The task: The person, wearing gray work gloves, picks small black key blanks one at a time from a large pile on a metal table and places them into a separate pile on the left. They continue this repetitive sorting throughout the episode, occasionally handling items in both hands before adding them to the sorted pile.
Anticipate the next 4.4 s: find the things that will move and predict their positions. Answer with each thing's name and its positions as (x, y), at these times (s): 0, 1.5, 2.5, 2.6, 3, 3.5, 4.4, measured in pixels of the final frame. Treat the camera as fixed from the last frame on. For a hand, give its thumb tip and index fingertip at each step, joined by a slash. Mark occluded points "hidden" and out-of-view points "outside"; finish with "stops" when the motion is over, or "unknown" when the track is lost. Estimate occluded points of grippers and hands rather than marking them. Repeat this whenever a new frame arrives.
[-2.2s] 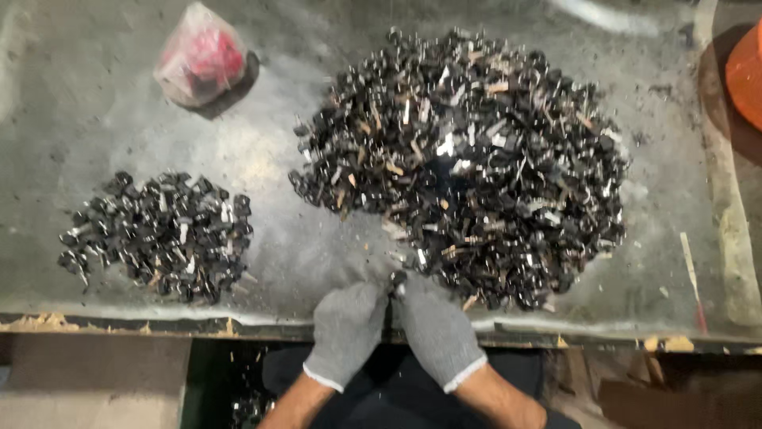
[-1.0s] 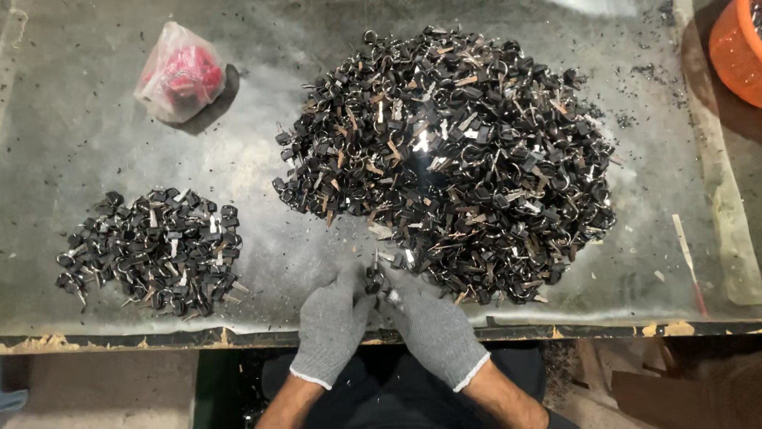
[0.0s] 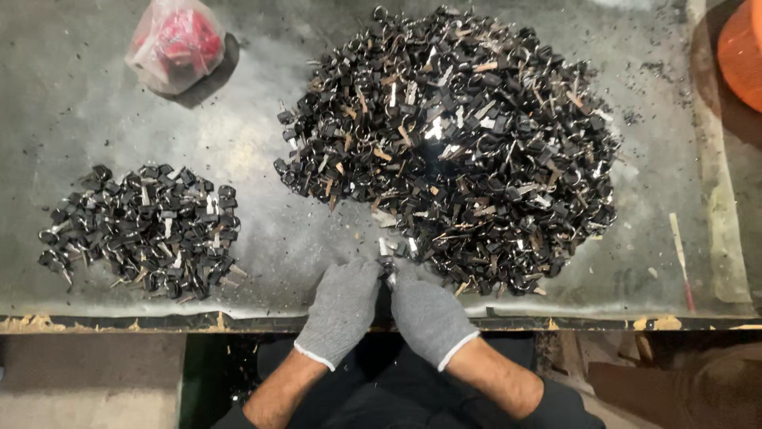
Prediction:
black-headed keys on a ring: (386, 262) (386, 262) (245, 251) (232, 240) stops
black-headed keys on a ring: (401, 249) (401, 249) (401, 249) (396, 243) (378, 259) stops
left hand: (371, 286)/(377, 269) (368, 290)/(368, 280) (357, 266)/(358, 255) (383, 248)/(387, 235) (363, 277)/(363, 251) (361, 284)/(368, 269) (363, 280)/(369, 266)
right hand: (410, 293)/(408, 272) (398, 296)/(407, 256) (399, 294)/(410, 271) (394, 288)/(394, 262) (399, 299)/(403, 267) (385, 285)/(395, 274) (391, 286)/(402, 273)

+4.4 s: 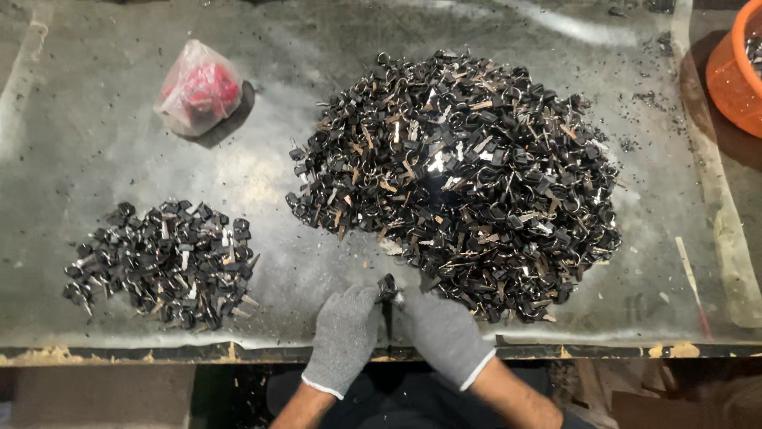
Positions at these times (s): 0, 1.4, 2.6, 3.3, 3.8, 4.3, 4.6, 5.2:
left hand: (371, 308)/(377, 294) (378, 320)/(375, 316) (381, 311)/(376, 301) (381, 311)/(384, 300) (382, 311)/(377, 291) (384, 313)/(382, 304) (386, 312)/(383, 305) (377, 319)/(387, 292)
right hand: (400, 314)/(410, 301) (391, 316)/(395, 311) (399, 324)/(404, 308) (419, 309)/(418, 302) (413, 320)/(420, 310) (402, 320)/(411, 303) (398, 320)/(408, 294) (417, 315)/(421, 279)

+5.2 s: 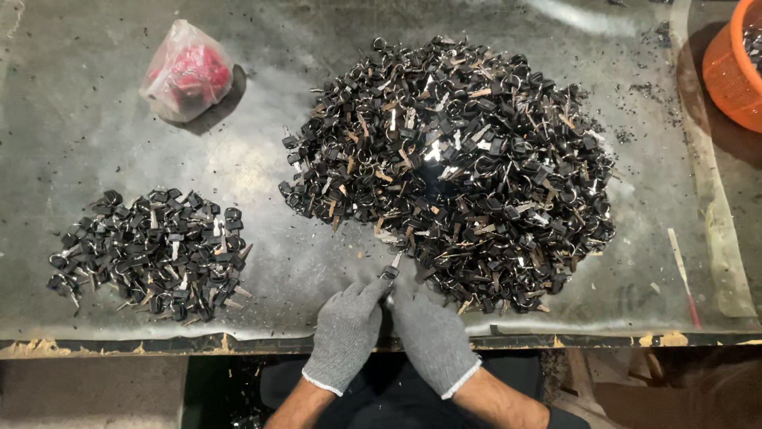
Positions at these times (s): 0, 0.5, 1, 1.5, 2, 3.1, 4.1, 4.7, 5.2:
black-headed keys on a ring: (389, 273) (389, 283) (388, 286) (239, 263) stops
black-headed keys on a ring: hidden hidden hidden (392, 238) (390, 286) (387, 282) (389, 274) (390, 270) (388, 280)
small metal blade tool: (391, 299) (405, 298) (400, 297) (398, 293) (407, 287) (396, 294) (396, 279) (392, 290) (397, 304)
left hand: (372, 310)/(382, 283) (376, 307)/(370, 304) (380, 308)/(374, 309) (385, 247)/(391, 232) (384, 300)/(393, 282) (374, 302)/(378, 291) (376, 298)/(381, 284) (374, 299)/(381, 274) (376, 301)/(371, 298)
right hand: (411, 306)/(416, 270) (411, 318)/(411, 289) (409, 305)/(422, 290) (402, 309)/(402, 285) (411, 316)/(413, 313) (399, 303)/(411, 293) (402, 299)/(413, 293) (396, 307)/(406, 281) (406, 310)/(408, 283)

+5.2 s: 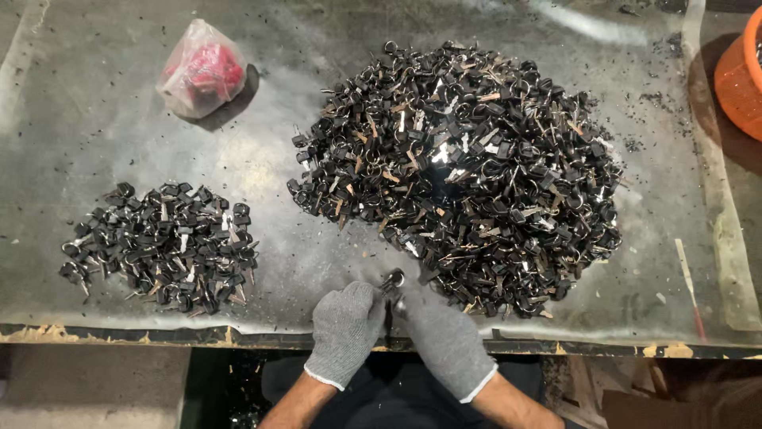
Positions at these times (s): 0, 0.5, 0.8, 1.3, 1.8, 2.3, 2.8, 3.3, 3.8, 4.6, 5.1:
small metal blade tool: (400, 305) (395, 311) (404, 294) (400, 293) (401, 297) (396, 296) (392, 293) (400, 290) (403, 291) (395, 291) (391, 304)
left hand: (379, 302)/(374, 298) (375, 296)/(361, 288) (397, 289)/(395, 277) (380, 301)/(380, 288) (382, 304)/(382, 292) (380, 299)/(383, 288) (380, 297)/(384, 286) (377, 297)/(381, 286) (379, 304)/(384, 290) (375, 299)/(373, 284) (378, 312)/(374, 312)
right hand: (409, 312)/(412, 285) (398, 325)/(401, 298) (416, 314)/(417, 305) (396, 311)/(408, 294) (401, 311)/(408, 282) (411, 306)/(417, 302) (408, 305)/(406, 294) (406, 313)/(417, 274) (401, 305)/(413, 297) (395, 299)/(398, 289) (403, 312)/(408, 307)

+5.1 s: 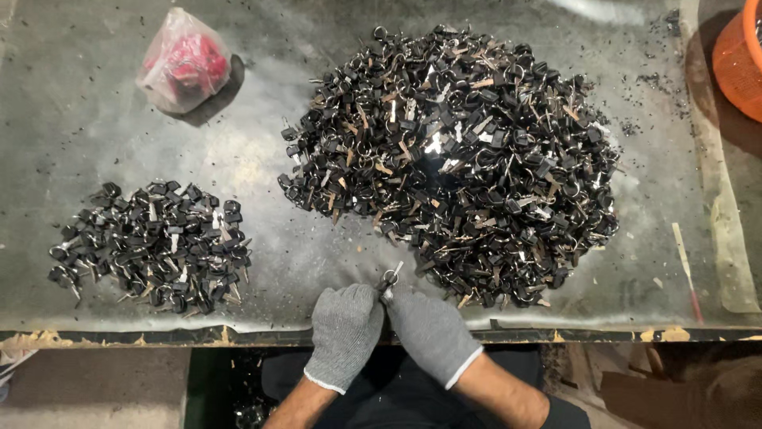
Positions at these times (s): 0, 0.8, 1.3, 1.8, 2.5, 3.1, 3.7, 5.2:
black-headed keys on a ring: (388, 280) (391, 284) (387, 279) (249, 255) stops
black-headed keys on a ring: hidden hidden hidden (383, 228) (387, 276) (394, 265) (386, 263) (393, 269)
small metal blade tool: (388, 296) (398, 303) (399, 287) (396, 285) (400, 281) (393, 285) stops
left hand: (376, 304)/(372, 305) (378, 301)/(373, 296) (378, 298)/(371, 302) (391, 228)/(384, 220) (378, 295)/(380, 282) (376, 294)/(377, 278) (375, 288)/(376, 279) (379, 284)/(379, 277)
right hand: (401, 304)/(405, 298) (413, 312)/(413, 298) (406, 299)/(406, 292) (399, 304)/(406, 281) (393, 298)/(408, 282) (400, 296)/(413, 254) (414, 286)/(418, 275) (408, 289)/(410, 251)

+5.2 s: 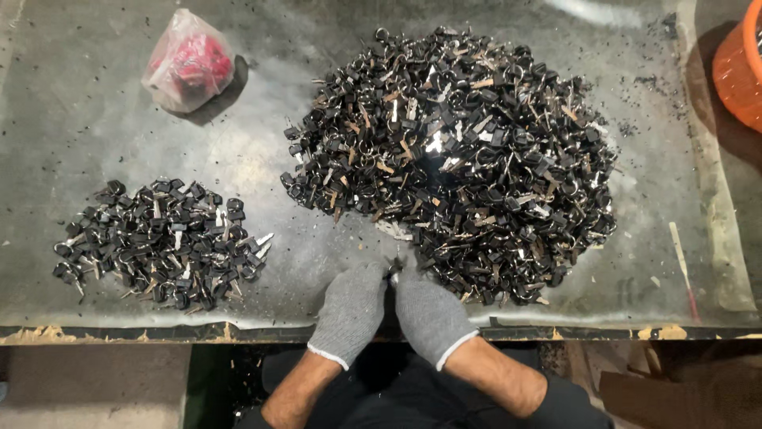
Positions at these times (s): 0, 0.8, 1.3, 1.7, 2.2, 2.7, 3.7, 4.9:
small metal blade tool: (394, 279) (395, 276) (402, 275) (397, 282) (391, 280) (403, 289) (411, 288) (399, 276)
left hand: (379, 283)/(380, 276) (371, 295)/(379, 275) (377, 289)/(380, 272) (373, 284)/(370, 249) (371, 291)/(374, 272) (376, 297)/(373, 285) (397, 321)/(382, 316) (374, 286)/(377, 268)
right hand: (408, 288)/(410, 251) (406, 291)/(410, 277) (394, 290)/(403, 260) (408, 290)/(418, 282) (393, 295)/(404, 281) (415, 309)/(407, 293) (413, 304)/(403, 291) (393, 291)/(404, 276)

